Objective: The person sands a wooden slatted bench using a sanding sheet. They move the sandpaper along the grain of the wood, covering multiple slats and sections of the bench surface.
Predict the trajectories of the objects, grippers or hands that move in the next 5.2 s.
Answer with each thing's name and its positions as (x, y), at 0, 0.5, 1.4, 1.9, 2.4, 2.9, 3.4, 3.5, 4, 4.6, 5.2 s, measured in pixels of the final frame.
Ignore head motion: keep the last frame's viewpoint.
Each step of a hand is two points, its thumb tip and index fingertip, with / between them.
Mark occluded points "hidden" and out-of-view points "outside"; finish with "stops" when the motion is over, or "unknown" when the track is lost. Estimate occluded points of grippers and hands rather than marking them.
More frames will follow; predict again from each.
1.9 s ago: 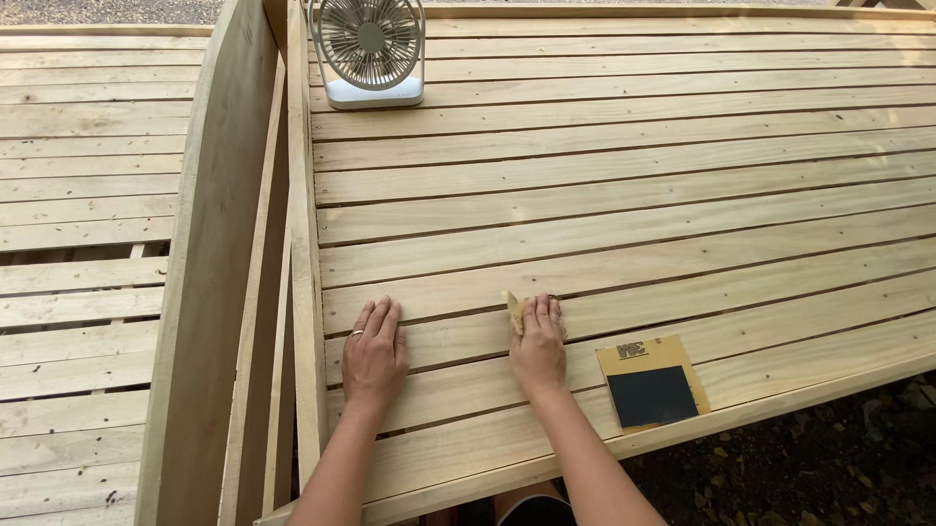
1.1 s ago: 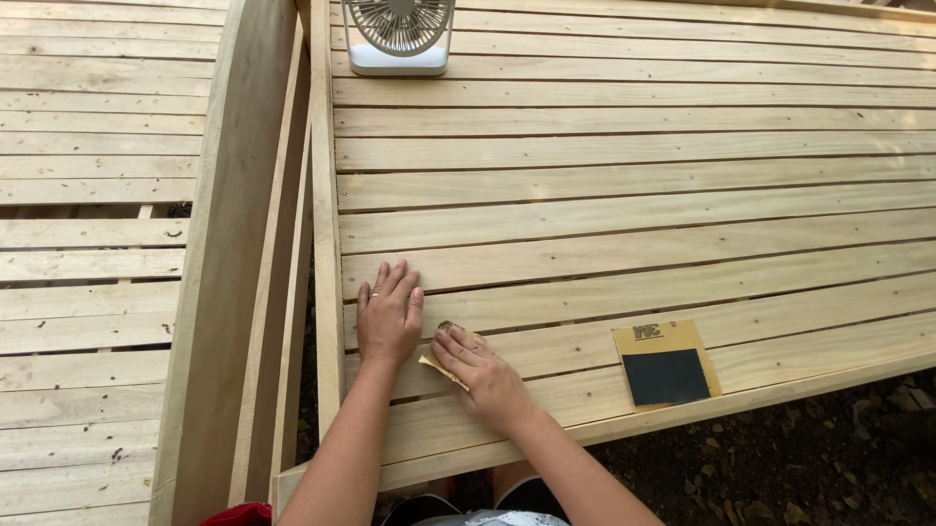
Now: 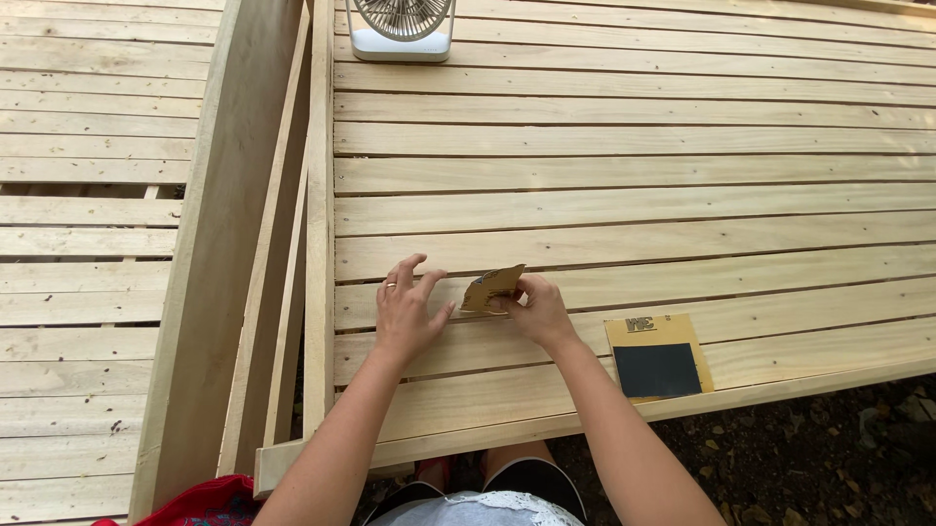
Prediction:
small worn sandpaper piece: (491, 291) (490, 309) (468, 310) (481, 306) (498, 306) (449, 302) (417, 294) (421, 301) (456, 300) (525, 289) (517, 290)
left hand: (451, 305)/(441, 275) (459, 320)/(450, 278) (446, 296)/(439, 271) (415, 289)/(406, 261) (417, 288)/(409, 264) (397, 279)/(397, 256) (398, 281)/(373, 249) (398, 279)/(367, 247) (410, 280)/(378, 245) (418, 285)/(409, 265) (501, 285)/(469, 259)
right hand: (494, 301)/(496, 285) (495, 318)/(497, 302) (487, 320)/(494, 307) (483, 325)/(491, 306) (484, 324)/(491, 309) (459, 323)/(461, 303) (430, 320)/(436, 306) (432, 322)/(439, 307) (454, 321)/(461, 305) (523, 300)/(535, 291) (532, 306)/(534, 286)

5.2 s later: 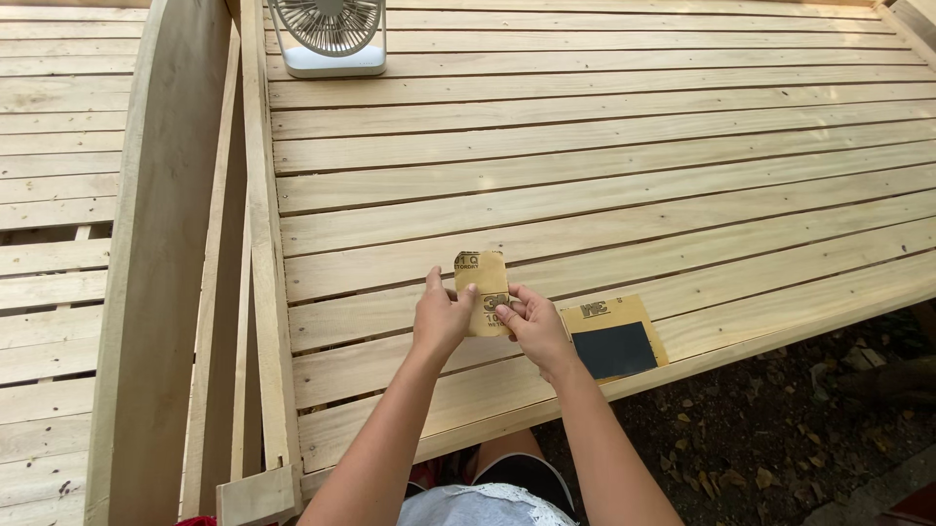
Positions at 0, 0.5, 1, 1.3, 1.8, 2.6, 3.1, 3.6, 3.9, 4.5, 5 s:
small worn sandpaper piece: (481, 292) (477, 338) (444, 357) (441, 357) (428, 369) (460, 343) (442, 324) (460, 350) (466, 318) (507, 364) (500, 324)
left hand: (465, 289)/(431, 268) (469, 313)/(450, 293) (363, 309)/(357, 285) (376, 308)/(367, 285) (375, 310)/(364, 284) (412, 332)/(406, 301) (405, 327)/(397, 295) (409, 325)/(398, 287) (402, 328)/(393, 291) (451, 326)/(446, 291) (404, 296)/(389, 260)
right hand: (497, 306)/(497, 287) (488, 354)/(472, 299) (459, 375)/(440, 340) (457, 371)/(446, 337) (446, 389)/(428, 354) (463, 373)/(451, 333) (447, 359)/(441, 325) (462, 372)/(455, 330) (467, 355)/(465, 314) (501, 378)/(503, 335) (488, 337)/(495, 302)

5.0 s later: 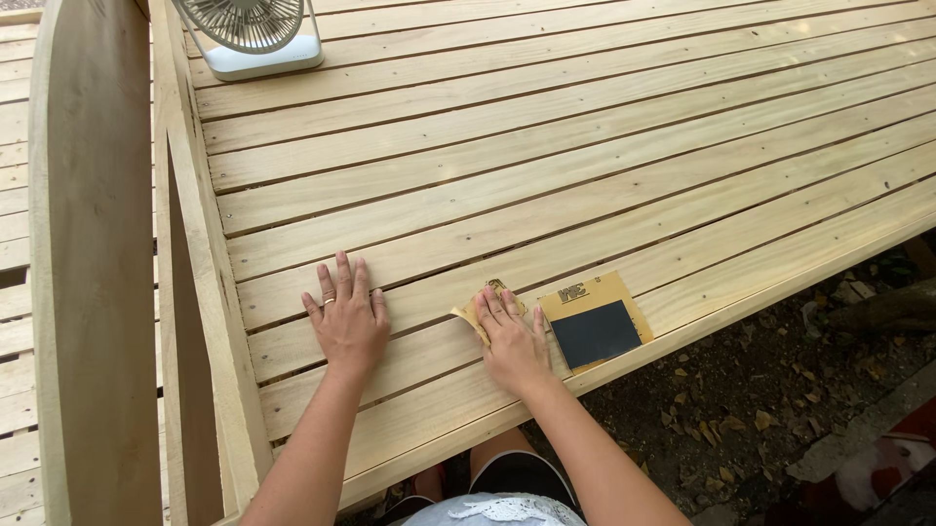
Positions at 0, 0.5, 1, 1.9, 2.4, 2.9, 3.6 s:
small worn sandpaper piece: (486, 310) (455, 292) (445, 295) (557, 219) (491, 209) (375, 249) (383, 230)
left hand: (383, 294)/(363, 259) (380, 292)/(354, 258) (386, 291)/(361, 256) (373, 283)/(357, 251) (329, 266)/(312, 237) (318, 253)/(301, 226) (338, 228)/(345, 218)
right hand: (475, 324)/(478, 287) (457, 324)/(450, 287) (446, 309)/(443, 282) (531, 228)/(538, 201) (479, 223)/(481, 198) (378, 264)/(362, 237) (385, 230)/(387, 243)

